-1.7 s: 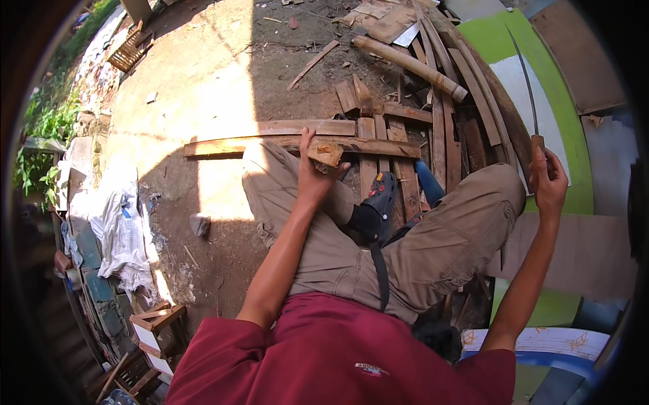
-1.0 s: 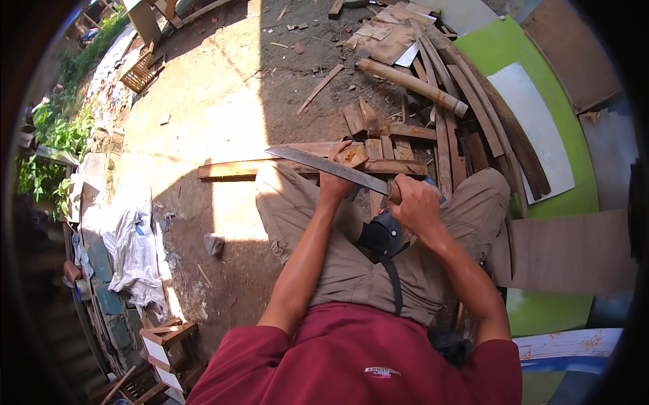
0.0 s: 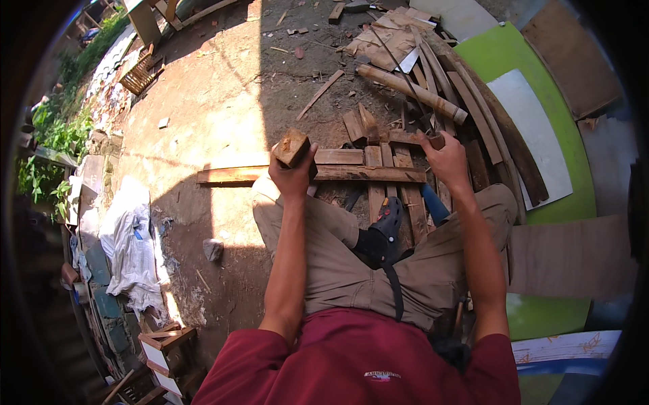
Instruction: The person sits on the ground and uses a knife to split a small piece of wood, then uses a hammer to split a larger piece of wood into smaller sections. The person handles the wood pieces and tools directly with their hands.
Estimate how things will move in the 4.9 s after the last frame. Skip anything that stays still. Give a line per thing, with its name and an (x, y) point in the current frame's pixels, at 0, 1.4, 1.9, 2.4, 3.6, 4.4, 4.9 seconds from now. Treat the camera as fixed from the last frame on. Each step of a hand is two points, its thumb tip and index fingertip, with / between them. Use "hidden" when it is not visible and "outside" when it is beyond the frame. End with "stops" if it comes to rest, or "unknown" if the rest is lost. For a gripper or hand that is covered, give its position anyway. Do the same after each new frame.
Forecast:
machete: (408, 85) (355, 120) (327, 170) (397, 98) (402, 54) (397, 76) (390, 85)
thick dark wooden block: (293, 150) (362, 184) (369, 159) (332, 175) (325, 150) (330, 137) (339, 135)
left hand: (314, 145)/(295, 140) (379, 201)/(372, 169) (384, 182)/(368, 150) (359, 181)/(346, 147) (338, 162)/(333, 135) (345, 152)/(334, 122) (363, 146)/(343, 125)
right hand: (424, 134)/(432, 144) (359, 202)/(385, 165) (402, 195)/(409, 180) (446, 142)/(454, 137) (450, 107)/(459, 105) (430, 123)/(441, 130) (396, 140)/(399, 142)

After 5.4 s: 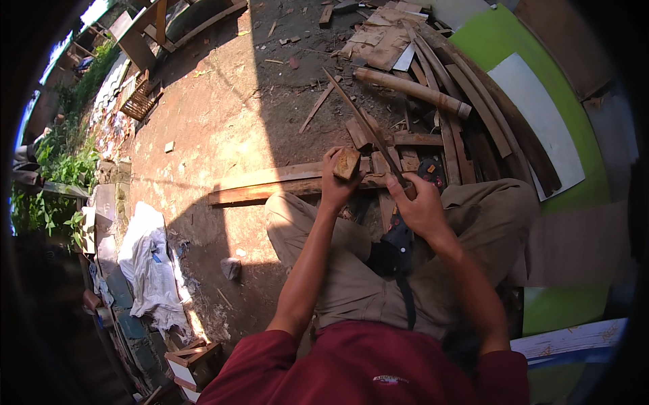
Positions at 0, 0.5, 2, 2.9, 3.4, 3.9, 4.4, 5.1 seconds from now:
machete: (370, 132) (344, 177) (347, 139) (345, 177) (335, 200) (353, 138) (333, 185) (350, 139)
thick dark wooden block: (347, 164) (366, 165) (339, 182) (372, 180) (364, 184) (334, 170) (350, 165) (328, 165)
left hand: (362, 171)/(345, 149) (374, 179)/(361, 156) (355, 183)/(329, 168) (375, 193)/(368, 170) (371, 197)/(361, 169) (355, 175)/(331, 155) (358, 173)/(340, 151) (350, 172)/(326, 150)
right hand: (387, 180)/(396, 185) (392, 192)/(403, 185) (360, 192)/(372, 199) (375, 208)/(393, 207) (381, 216)/(409, 198) (402, 169)/(429, 168) (382, 199)/(405, 179) (388, 174)/(409, 182)

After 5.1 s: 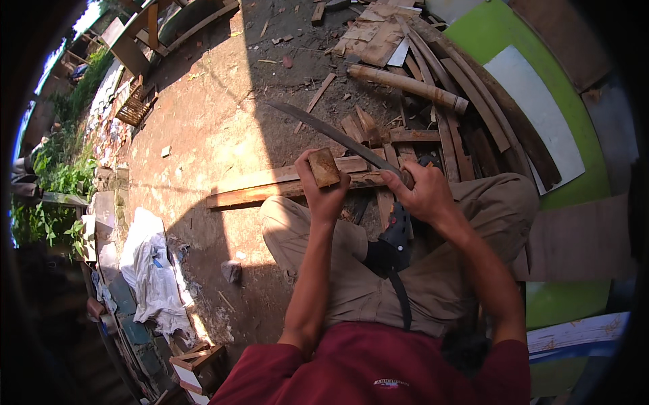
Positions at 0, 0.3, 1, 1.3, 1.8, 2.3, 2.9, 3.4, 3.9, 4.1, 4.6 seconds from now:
machete: (345, 141) (330, 173) (382, 117) (369, 124) (342, 133) (359, 148) (356, 194) (417, 91) (425, 79) (424, 68) (405, 62)
thick dark wooden block: (323, 168) (349, 162) (333, 168) (353, 175) (373, 178) (358, 175) (363, 172) (302, 172) (334, 149) (364, 150) (368, 157)
left hand: (346, 174)/(320, 152) (366, 176)/(345, 156) (348, 170)/(325, 149) (367, 176)/(340, 157) (389, 189)/(363, 157) (382, 186)/(357, 160) (372, 194)/(350, 161) (289, 166)/(270, 144) (247, 182)/(265, 163) (284, 179)/(304, 163) (294, 174)/(317, 158)
right hand: (384, 176)/(406, 183) (373, 197)/(399, 189) (404, 158)/(414, 171) (369, 195)/(381, 183) (376, 198)/(391, 180) (418, 194)/(425, 183) (422, 191)/(434, 179) (455, 137)/(462, 137) (428, 137)/(426, 136) (415, 150)/(417, 132) (406, 168)/(403, 134)

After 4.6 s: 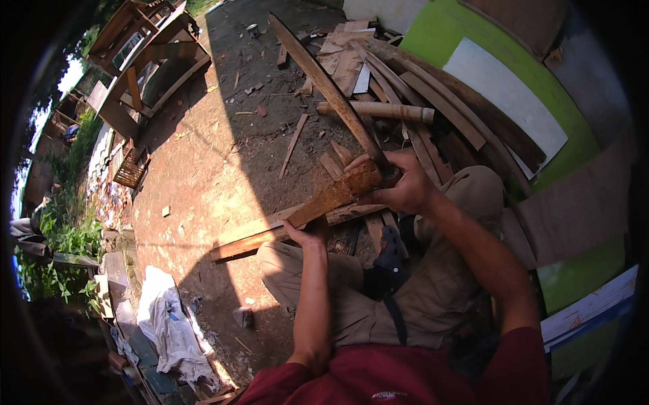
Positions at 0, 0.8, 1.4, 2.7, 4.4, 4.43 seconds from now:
machete: (337, 101) (535, 98) (458, 242) hidden hidden hidden
thick dark wooden block: (337, 193) (295, 163) (353, 121) (397, 37) (375, 238) (377, 240)
left hand: (279, 220)/(297, 201) (234, 207)/(252, 193) (259, 143)/(287, 132) outside (307, 187)/(300, 174) (307, 187)/(301, 173)
right hand: (359, 201)/(352, 169) (507, 107)/(498, 106) (450, 263)/(468, 258) (490, 171)/(499, 93) (404, 274)/(418, 257) (406, 275)/(419, 258)

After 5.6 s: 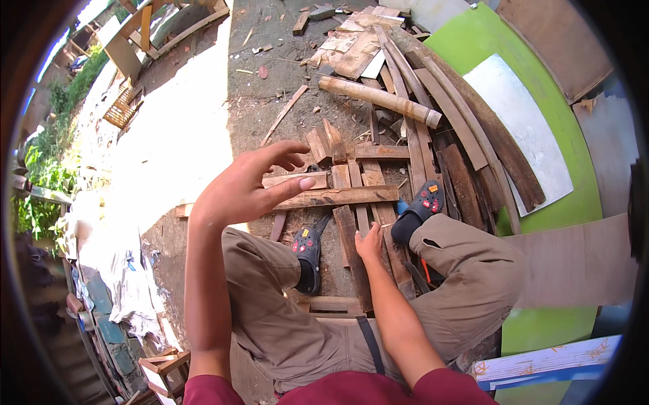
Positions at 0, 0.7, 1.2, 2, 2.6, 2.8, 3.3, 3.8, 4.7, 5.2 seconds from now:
thick dark wooden block: (354, 253) (322, 212) (322, 212) (345, 206) (349, 200) (349, 203) (345, 207) stops
long wooden beam: (299, 199) (310, 195) (291, 155) stops
short pale wooden plank: (343, 182) (343, 182) (343, 182) (343, 182) (343, 182) (343, 182) (343, 182) (360, 199) (358, 204) (356, 206)
left hand: (310, 181)/(306, 150) (299, 148)/(285, 127) (293, 147)/(280, 126) (279, 154)/(269, 136) (283, 149)/(269, 131) (282, 148)/(267, 132) (280, 146)/(270, 132) (285, 151)/(272, 136) (292, 148)/(282, 133) (280, 152)/(269, 136)
right hand: (359, 233)/(375, 222) (380, 197)/(377, 188) (370, 145)/(370, 132) (346, 221)/(366, 201) (349, 249)/(368, 226) (349, 247)/(368, 225) (344, 247)/(363, 226) (354, 228)/(371, 223) (350, 229)/(375, 227) (351, 242)/(375, 239)

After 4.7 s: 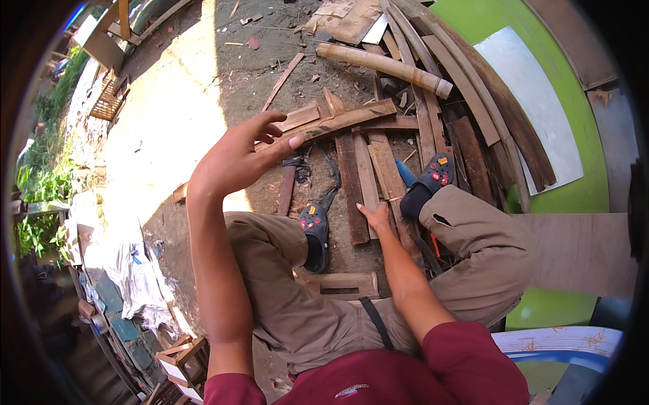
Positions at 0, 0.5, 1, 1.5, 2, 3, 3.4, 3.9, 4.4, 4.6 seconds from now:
thin flat brown board: (465, 88) (465, 88) (465, 88) (465, 88) (465, 88) (465, 88) (467, 84) (479, 72) (485, 85) (485, 81)
left hand: (298, 138)/(283, 118) (284, 143)/(268, 122) (287, 151)/(269, 129) (304, 163)/(283, 140) (326, 153)/(307, 126) (453, 153)/(441, 118) (422, 141)/(408, 116) (417, 138)/(404, 112) (413, 139)/(397, 112) (414, 140)/(397, 113)
right hand: (357, 206)/(382, 202) (359, 220)/(384, 216) (353, 217)/(376, 203) (351, 219)/(370, 204) (355, 173)/(384, 159) (470, 165)/(485, 162) (468, 132)/(481, 120) (495, 115)/(497, 117) (479, 140)/(487, 133) (484, 147)/(495, 134)

